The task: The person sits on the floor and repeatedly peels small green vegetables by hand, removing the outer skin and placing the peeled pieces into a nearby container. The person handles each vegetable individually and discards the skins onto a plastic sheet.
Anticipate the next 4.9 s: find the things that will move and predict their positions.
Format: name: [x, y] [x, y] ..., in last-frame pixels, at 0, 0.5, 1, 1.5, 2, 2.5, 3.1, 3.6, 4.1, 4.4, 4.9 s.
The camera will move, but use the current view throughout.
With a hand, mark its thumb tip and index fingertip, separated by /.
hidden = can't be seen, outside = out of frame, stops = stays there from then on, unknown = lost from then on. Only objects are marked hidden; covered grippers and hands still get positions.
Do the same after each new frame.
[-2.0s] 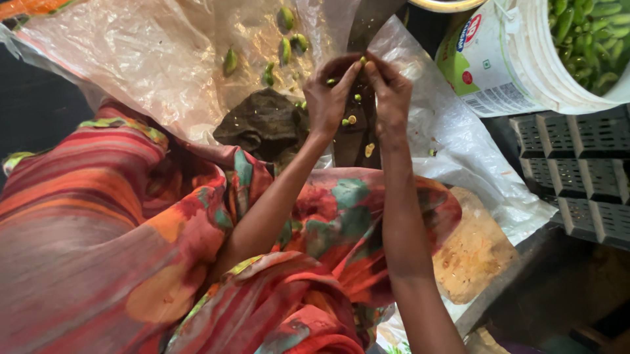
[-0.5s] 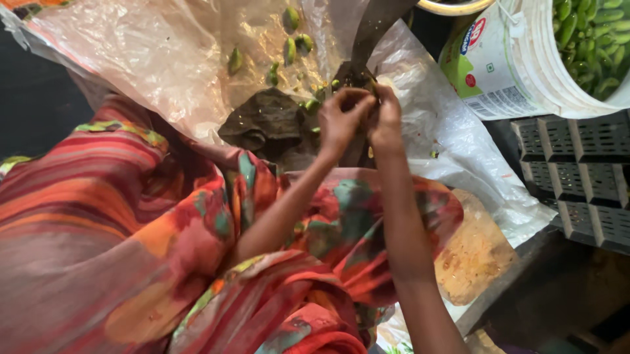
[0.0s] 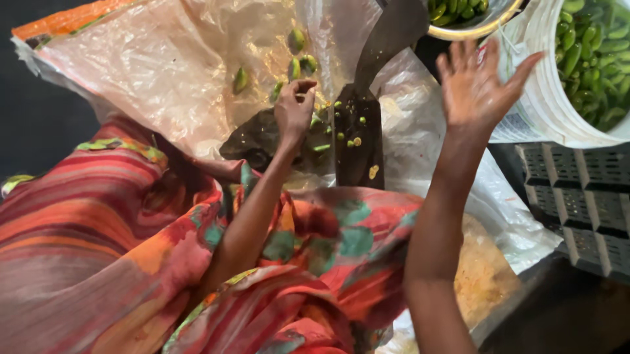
small green gourd: [308, 64] [333, 85] [355, 103] [474, 82] hidden hidden hidden hidden hidden hidden hidden
left hand: [312, 90]/[312, 83] [313, 72]/[318, 65] [345, 98]/[339, 86] [410, 129]/[412, 121] [596, 154]/[602, 143] [605, 52]/[604, 29] [597, 68]/[595, 60] [617, 75]/[609, 60] [604, 106]/[592, 76] [612, 95]/[591, 73] [601, 80]/[593, 63]
right hand: [530, 62]/[491, 38] [472, 78]/[472, 66] [372, 111]/[376, 93] [496, 94]/[492, 79] [605, 123]/[605, 111] [618, 97]/outside [603, 96]/[613, 90] [575, 93]/[587, 91] [589, 99]/[604, 102] [614, 82]/[615, 87] [611, 99]/[613, 87]

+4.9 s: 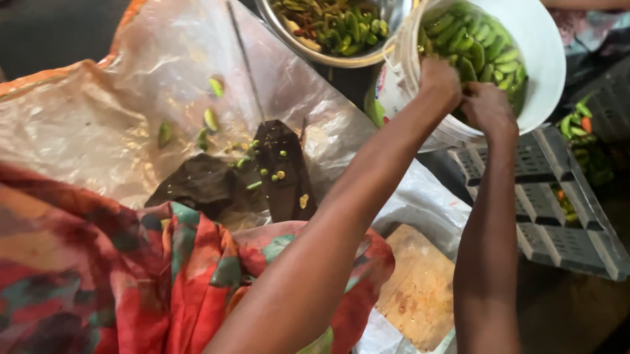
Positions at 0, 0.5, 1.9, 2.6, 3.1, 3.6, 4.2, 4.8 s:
small green gourd: hidden hidden hidden [319, 128] [295, 135] [269, 140] [275, 150] [274, 135]
small green gourd: hidden hidden [181, 250] [166, 161] stops
dark cloth rag: [195, 184] [195, 184] [195, 184] [206, 200] [201, 202] [175, 207] stops
left hand: [449, 87]/[441, 76] [444, 84]/[439, 77] [234, 227]/[235, 215] [207, 207]/[193, 195] [199, 204]/[194, 199] [250, 155]/[246, 143] [259, 157]/[261, 154] [258, 141]/[258, 135]
right hand: [462, 99]/[464, 90] [469, 88]/[472, 83] [486, 91]/[474, 86] [326, 130]/[326, 124] [299, 137]/[302, 128] [274, 144]/[272, 132] [276, 145]/[271, 147] [273, 139]/[280, 124]

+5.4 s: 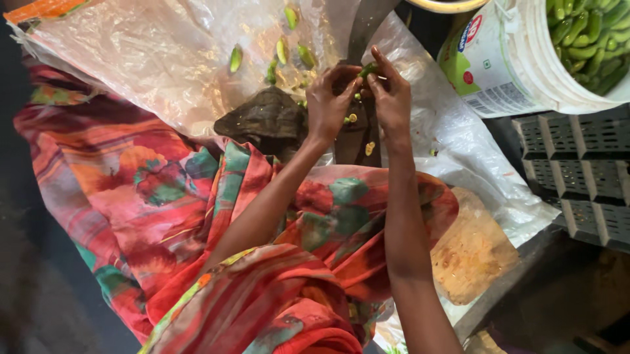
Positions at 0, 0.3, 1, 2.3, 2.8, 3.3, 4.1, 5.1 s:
small green gourd: [367, 70] [365, 69] [368, 53] [349, 71] [355, 80] [365, 62] [353, 80] [366, 74]
left hand: [359, 79]/[357, 71] [358, 76]/[357, 67] [361, 64]/[359, 47] [347, 76]/[347, 70] [338, 77]/[343, 74] [361, 66]/[361, 58] [346, 73]/[349, 71] [334, 73]/[336, 58]
right hand: [368, 78]/[375, 49] [370, 76]/[371, 58] [372, 62]/[374, 46] [359, 67]/[354, 72] [362, 82]/[362, 68] [369, 67]/[370, 52] [360, 72]/[357, 73] [361, 80]/[370, 75]

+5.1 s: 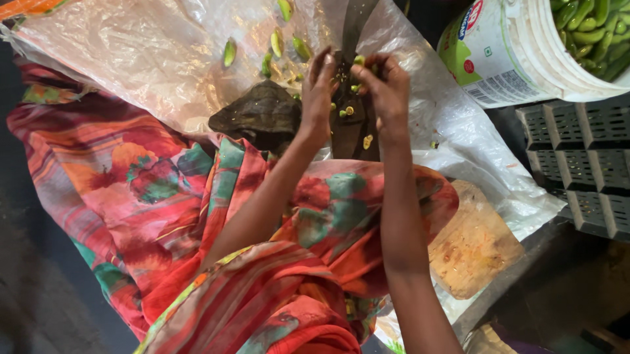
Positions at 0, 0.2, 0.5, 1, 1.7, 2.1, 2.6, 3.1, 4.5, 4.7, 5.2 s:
small green gourd: [359, 62] [358, 58] [357, 45] [346, 74] [347, 75] [342, 69] [350, 72] [349, 72] hidden hidden hidden
small green gourd: [300, 48] [300, 48] [300, 48] [300, 48] [300, 48] [300, 48] [300, 48] [300, 48] [300, 48] [300, 48] [290, 81]
left hand: [327, 62]/[329, 46] [347, 63]/[348, 53] [351, 55]/[350, 47] [337, 65]/[339, 65] [335, 65]/[339, 65] [342, 74]/[342, 70] [342, 66]/[342, 66] [340, 59]/[340, 61] [266, 112]/[267, 105] [272, 95]/[272, 87] [313, 62]/[317, 52]
right hand: [355, 68]/[364, 62] [356, 64]/[361, 48] [363, 54]/[363, 42] [351, 61]/[345, 61] [357, 60]/[352, 68] [355, 67]/[352, 70] [359, 59]/[354, 60] [358, 60]/[350, 61] [427, 22]/[426, 20] outside [376, 98]/[382, 71]

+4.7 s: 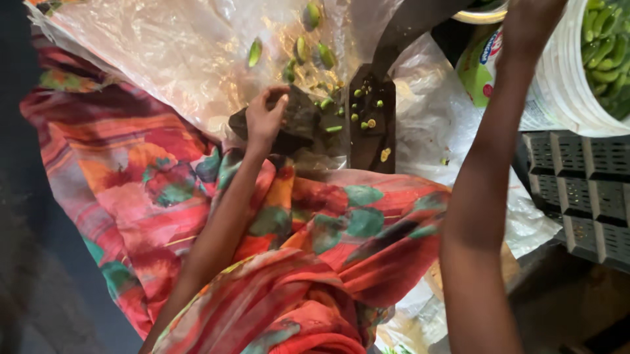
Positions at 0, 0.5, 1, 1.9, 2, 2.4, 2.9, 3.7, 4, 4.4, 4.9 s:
small green gourd: [326, 55] [312, 87] [299, 118] [384, 78] [386, 75] [389, 71] [377, 89] [378, 74] [376, 81] [376, 82] [376, 76]
left hand: [286, 97]/[287, 89] [329, 67]/[334, 57] [295, 120]/[294, 114] [355, 79]/[360, 68] [352, 71]/[357, 60] [363, 73]/[366, 64] [347, 90]/[349, 85] [352, 76]/[353, 76] [362, 85]/[360, 75] [369, 83]/[368, 69] [368, 67]/[368, 57]
right hand: [511, 3]/outside [389, 111]/[398, 84] [389, 92]/[397, 67] [389, 80]/[390, 68] [393, 75]/[393, 60] [388, 76]/[392, 60] [375, 86]/[382, 77] [370, 72]/[378, 61] [381, 85]/[382, 66] [375, 83]/[377, 65] [381, 72]/[383, 53]

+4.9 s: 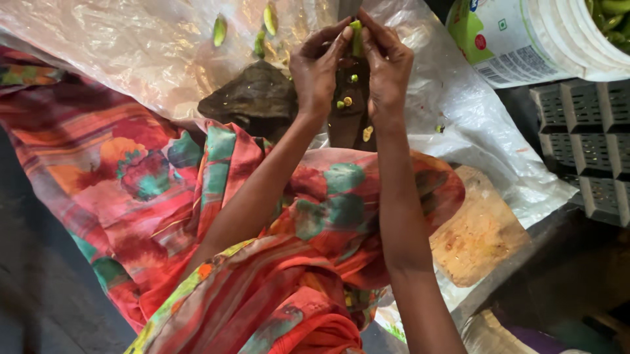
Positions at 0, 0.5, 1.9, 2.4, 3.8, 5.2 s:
small green gourd: [355, 37] [342, 52] [354, 36] [345, 52] [354, 67] [365, 33]
left hand: [347, 30]/[347, 19] [331, 48]/[336, 49] [349, 40]/[349, 30] [340, 46]/[338, 42] [323, 59]/[327, 34] [349, 37]/[350, 29]
right hand: [363, 34]/[363, 12] [358, 39]/[350, 38] [363, 39]/[363, 22] [352, 40]/[351, 33] [344, 73]/[343, 60] [364, 38]/[365, 25]

